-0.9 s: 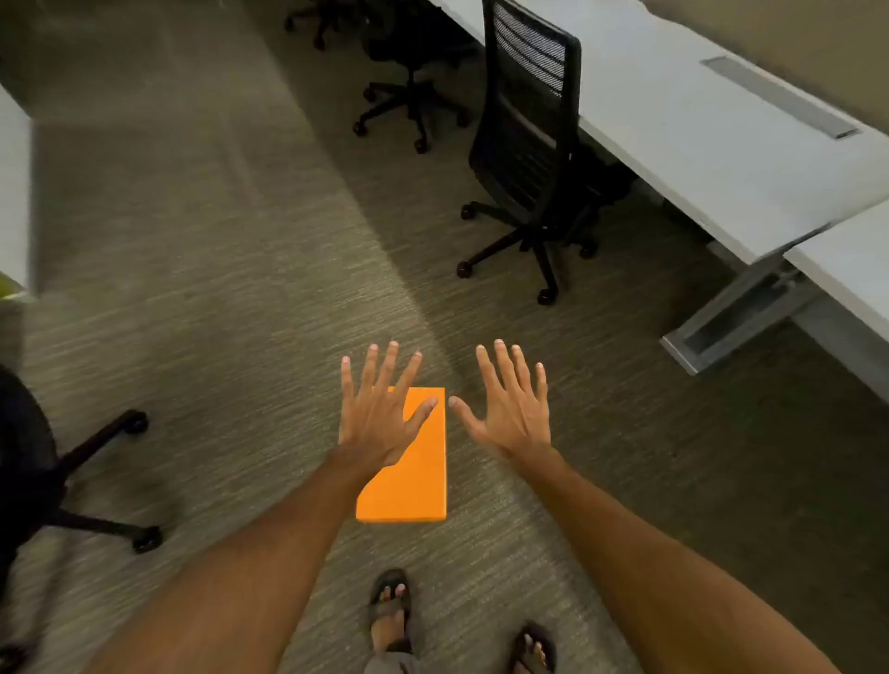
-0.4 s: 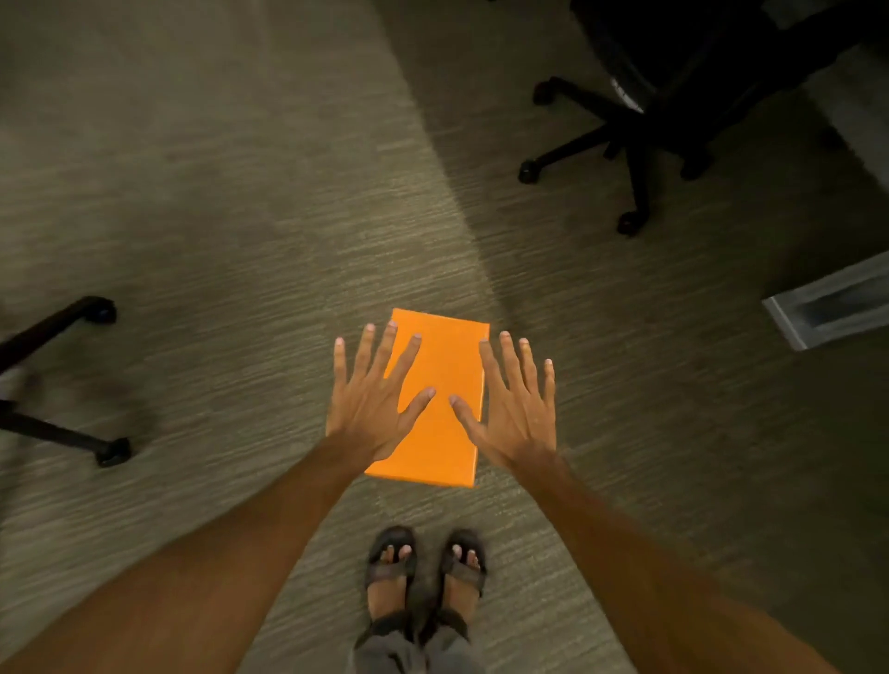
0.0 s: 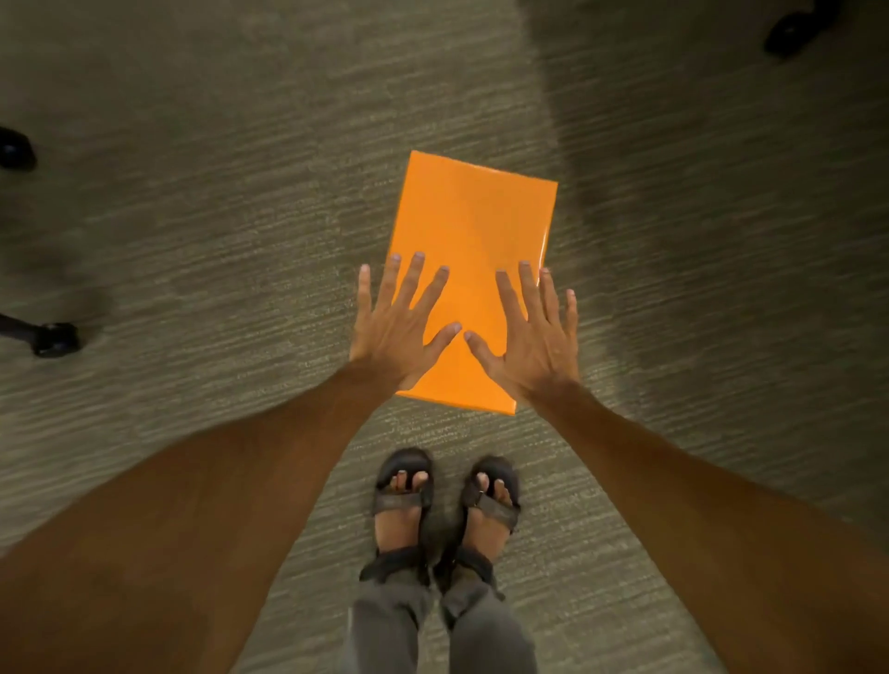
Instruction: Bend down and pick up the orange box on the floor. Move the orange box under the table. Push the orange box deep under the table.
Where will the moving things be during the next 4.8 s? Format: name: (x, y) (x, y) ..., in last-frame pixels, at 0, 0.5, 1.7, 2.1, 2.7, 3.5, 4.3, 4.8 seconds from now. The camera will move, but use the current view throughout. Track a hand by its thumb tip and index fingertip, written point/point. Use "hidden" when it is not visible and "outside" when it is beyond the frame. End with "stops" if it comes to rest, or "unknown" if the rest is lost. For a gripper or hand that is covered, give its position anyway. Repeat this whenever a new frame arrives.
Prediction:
orange box: (467, 279) (465, 277) (767, 330) outside outside outside outside outside
left hand: (456, 327)/(440, 267) (435, 332)/(372, 279) (697, 358)/(656, 285) (880, 418)/(840, 334) outside outside outside outside
right hand: (468, 332)/(503, 274) (485, 326)/(546, 308) (780, 421)/(817, 412) outside outside outside outside outside

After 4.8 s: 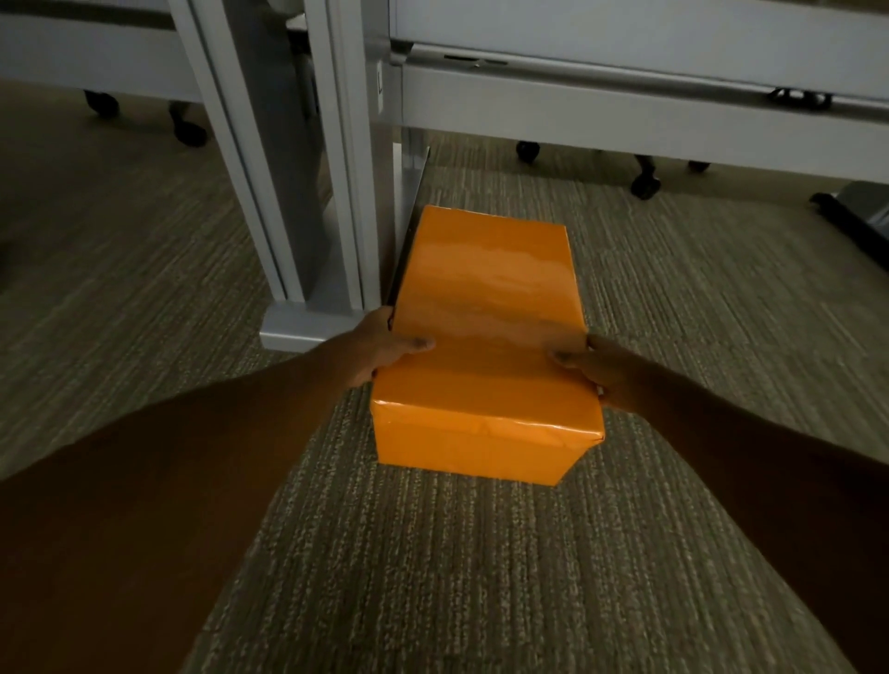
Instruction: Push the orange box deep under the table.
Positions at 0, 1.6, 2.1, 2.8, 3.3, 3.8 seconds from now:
orange box: (492, 328) (492, 326) (490, 325) (463, 320) stops

